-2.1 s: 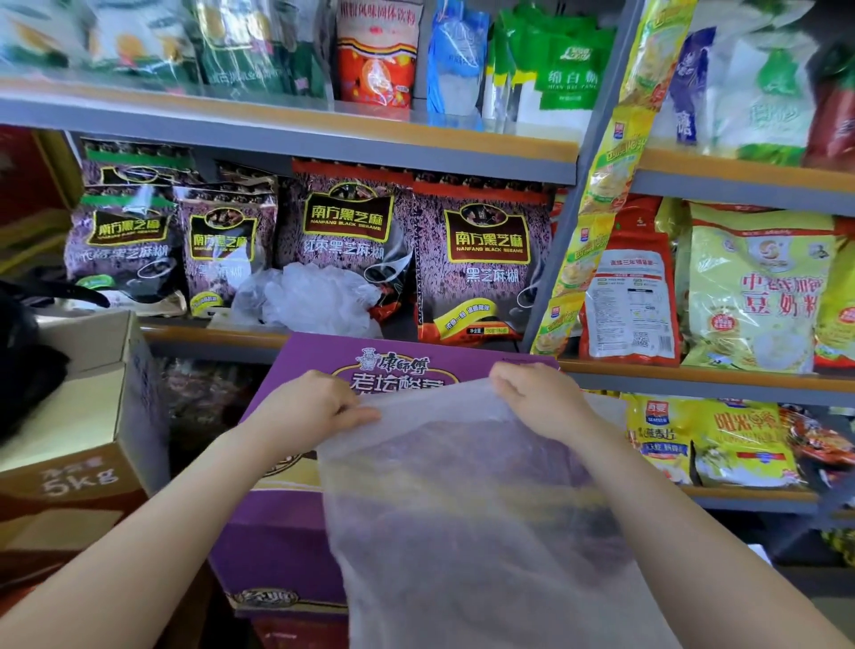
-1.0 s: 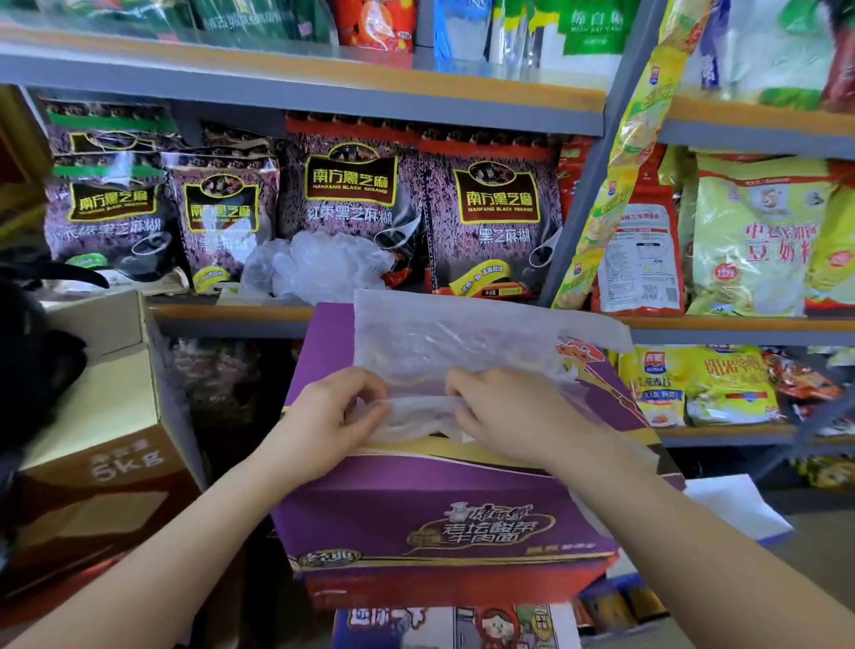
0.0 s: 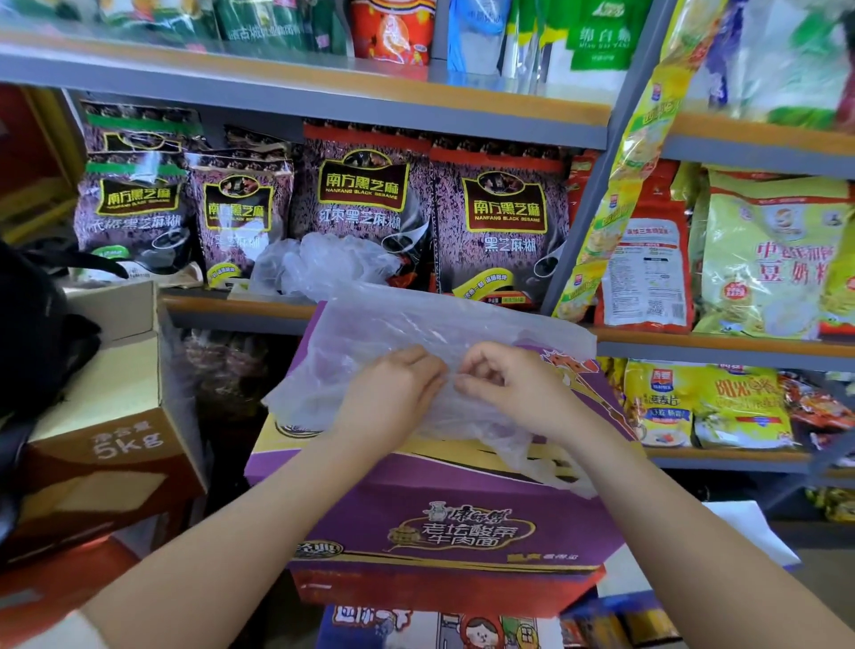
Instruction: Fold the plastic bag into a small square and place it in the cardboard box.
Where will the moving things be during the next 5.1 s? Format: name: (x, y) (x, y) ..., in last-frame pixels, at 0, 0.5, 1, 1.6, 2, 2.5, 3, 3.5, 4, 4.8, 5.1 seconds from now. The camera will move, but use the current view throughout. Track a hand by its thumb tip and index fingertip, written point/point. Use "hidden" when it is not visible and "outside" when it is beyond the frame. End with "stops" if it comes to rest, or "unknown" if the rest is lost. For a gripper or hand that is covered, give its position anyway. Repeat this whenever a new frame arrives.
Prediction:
translucent white plastic bag: (434, 368) (447, 363) (447, 352) (455, 359) (438, 366) (462, 404) (462, 403) (456, 433) (439, 420) (437, 392) (431, 394)
left hand: (444, 377)/(434, 382) (429, 387)/(411, 374) (394, 417)/(403, 391) (358, 433)/(379, 390) (368, 471)/(365, 397) (303, 344)/(306, 332) (328, 311)/(315, 317) (409, 360)/(375, 345) (419, 374)/(379, 323) (385, 531)/(379, 444) (343, 460)/(360, 454)
right hand: (449, 382)/(458, 377) (577, 387)/(571, 389) (505, 406)/(480, 371) (472, 385)/(459, 375) (502, 390)/(500, 358) (348, 422)/(342, 389) (330, 444)/(345, 371) (440, 330)/(426, 317) (462, 330)/(467, 302) (459, 404)/(448, 371) (447, 453)/(437, 424)

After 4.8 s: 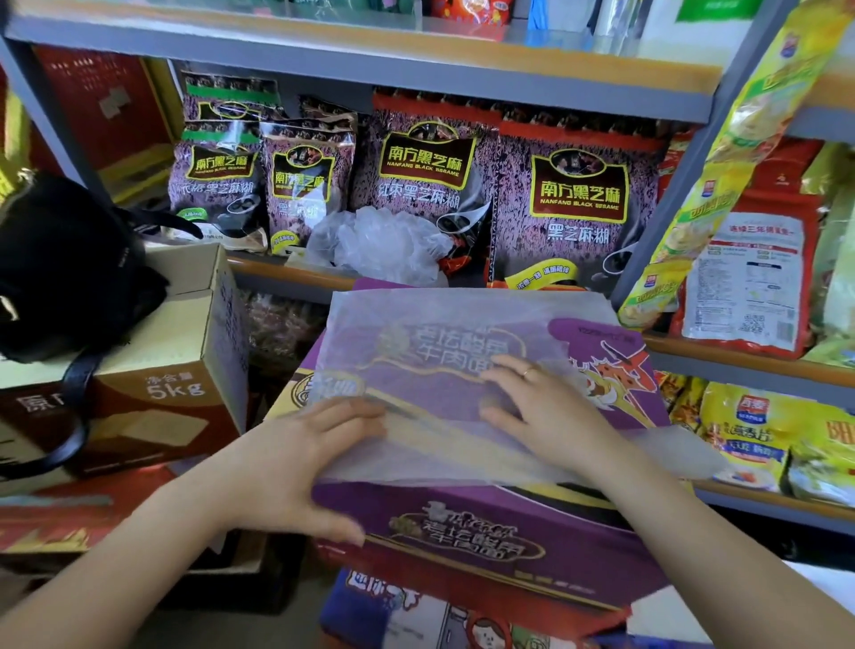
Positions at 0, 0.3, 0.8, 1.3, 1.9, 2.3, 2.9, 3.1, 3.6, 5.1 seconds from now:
translucent white plastic bag: (454, 388) (441, 390) (452, 445) (479, 447) (493, 446) (480, 394) (480, 394) (475, 394) (479, 396) (620, 425)
left hand: (369, 523)/(384, 432) (335, 444)/(358, 440) (331, 379)/(315, 404) (381, 396)/(360, 347) (460, 451)/(445, 361) (451, 409)/(430, 338) (445, 429)/(424, 339) (447, 434)/(422, 337) (545, 413)/(501, 337) (685, 485)/(670, 486)
right hand: (478, 403)/(474, 366) (448, 456)/(448, 422) (476, 408)/(513, 421) (503, 390)/(517, 407) (510, 397)/(540, 394) (509, 354)/(509, 351) (427, 385)/(435, 336) (475, 387)/(497, 338) (565, 384)/(588, 342) (796, 477)/(750, 449)

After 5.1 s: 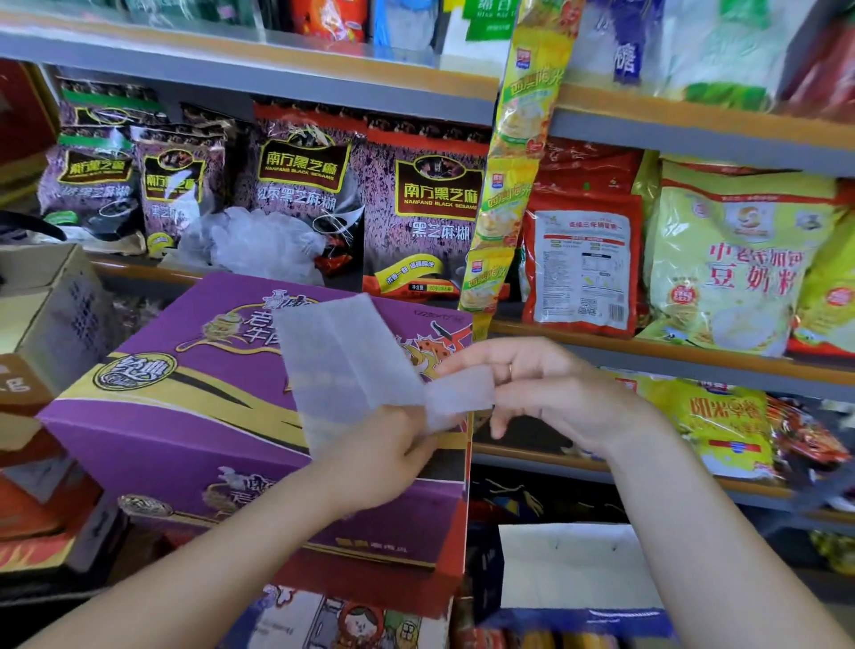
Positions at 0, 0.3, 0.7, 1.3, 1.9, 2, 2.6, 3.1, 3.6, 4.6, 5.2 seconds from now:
translucent white plastic bag: (367, 375) (361, 375) (344, 365) (353, 367) (343, 365) (346, 364) (337, 363) (341, 378) (329, 361) (329, 355) (341, 366)
left hand: (445, 430)/(441, 435) (408, 403)/(401, 434) (300, 375)/(317, 392) (304, 391)/(331, 367) (331, 402)/(331, 333) (334, 404)/(329, 332) (314, 368)/(327, 340) (364, 325)/(368, 293) (280, 436)/(306, 405) (290, 346)/(267, 343) (295, 363)/(326, 334)
right hand: (477, 401)/(437, 379) (411, 384)/(395, 350) (394, 336)/(393, 353) (396, 334)/(409, 339) (383, 336)/(370, 301) (376, 326)/(372, 300) (357, 363)/(366, 324) (355, 365)/(369, 324) (362, 361)/(373, 318) (369, 354)/(372, 375) (392, 342)/(407, 346)

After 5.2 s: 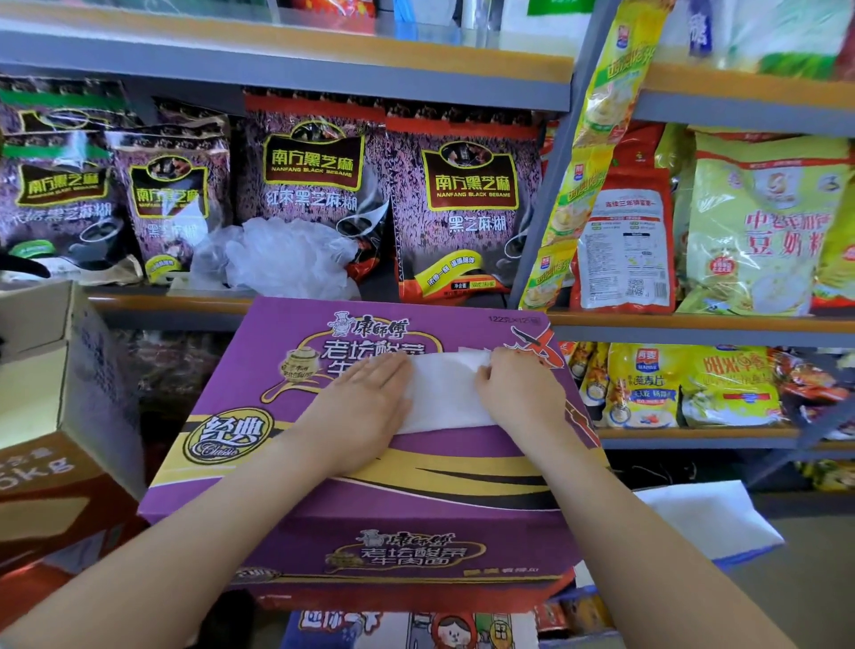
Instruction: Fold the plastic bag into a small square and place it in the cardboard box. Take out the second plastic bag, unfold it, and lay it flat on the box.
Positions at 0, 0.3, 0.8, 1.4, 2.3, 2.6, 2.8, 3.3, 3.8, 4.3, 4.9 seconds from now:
translucent white plastic bag: (441, 391) (437, 386) (430, 386) (419, 405) (730, 437) (689, 503) (657, 537) (631, 539) hidden hidden hidden
left hand: (411, 401)/(413, 358) (438, 413)/(408, 342) (434, 393)/(410, 339) (415, 450)/(418, 369) (729, 512)/(704, 516) (633, 505)/(618, 506) (603, 496)/(592, 498) (597, 500)/(586, 500) (675, 381)/(651, 372) (409, 297)/(392, 295) (241, 262)/(237, 255)
right hand: (488, 358)/(497, 358) (476, 352)/(478, 325) (453, 373)/(459, 335) (447, 402)/(425, 363) (754, 425)/(760, 421) (706, 486)/(705, 493) (662, 522)/(665, 527) (632, 518)/(632, 523) (687, 385)/(677, 388) (544, 286)/(533, 287) (302, 237)/(317, 205)

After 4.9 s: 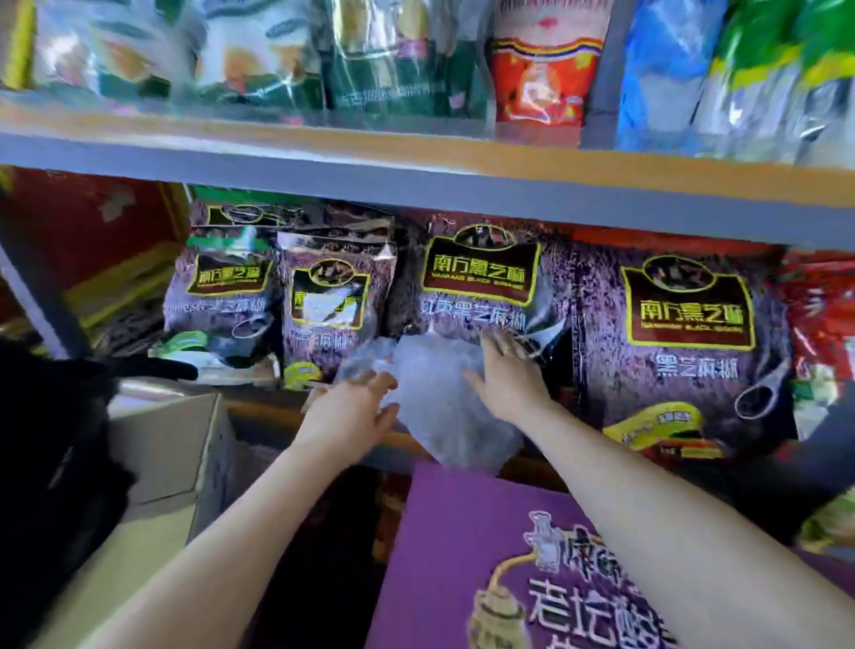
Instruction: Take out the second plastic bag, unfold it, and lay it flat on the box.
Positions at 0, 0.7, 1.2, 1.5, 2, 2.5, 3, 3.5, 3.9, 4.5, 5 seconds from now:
crumpled translucent plastic bag: (448, 397) (500, 381) (525, 386) (579, 404) (725, 487) (809, 610) outside outside outside outside outside
left hand: (396, 399)/(390, 384) (471, 418)/(475, 402) (446, 419)/(458, 395) (506, 374)/(510, 363) (773, 480)/(709, 435) outside outside outside outside unknown
right hand: (464, 365)/(482, 324) (536, 321)/(532, 326) (591, 360)/(577, 324) (594, 384)/(592, 382) (798, 452)/(781, 475) outside outside outside outside outside outside

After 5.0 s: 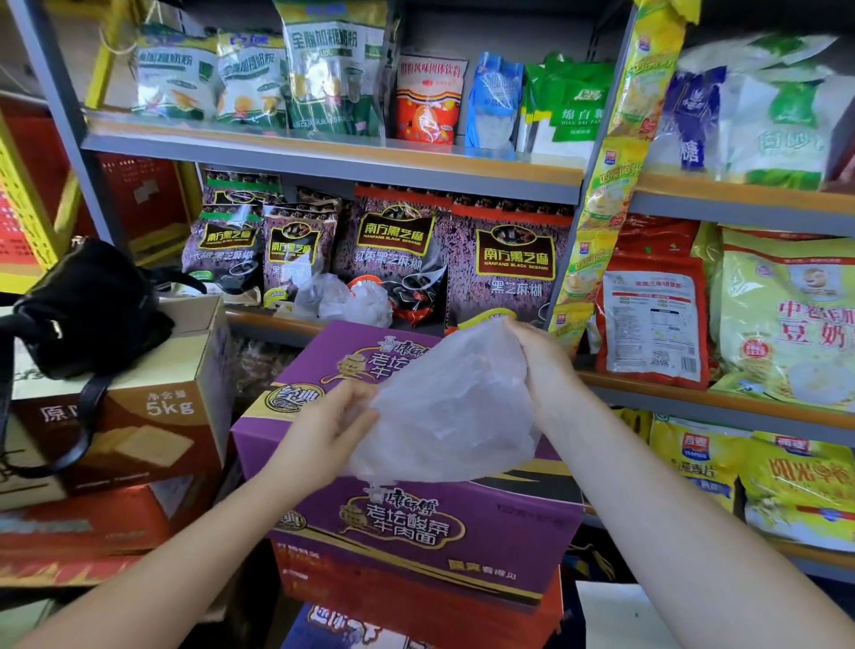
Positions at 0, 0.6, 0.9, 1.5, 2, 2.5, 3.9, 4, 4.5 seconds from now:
crumpled translucent plastic bag: (448, 408) (374, 471) (356, 481) (368, 508) (381, 488) (428, 494) (387, 451) (380, 455) (367, 496)
left hand: (374, 411)/(379, 406) (369, 414)/(360, 398) (380, 352)/(370, 364) (362, 399)/(369, 370) (348, 369)/(352, 352) (351, 392)/(332, 412) (328, 356)/(321, 382) (336, 361)/(323, 384) (321, 377)/(331, 381)
right hand: (498, 316)/(490, 324) (388, 323)/(396, 329) (370, 375)/(382, 358) (382, 396)/(402, 411) (474, 369)/(457, 383) (531, 369)/(522, 384) (484, 350)/(475, 347) (455, 323)/(454, 301) (395, 390)/(378, 381)

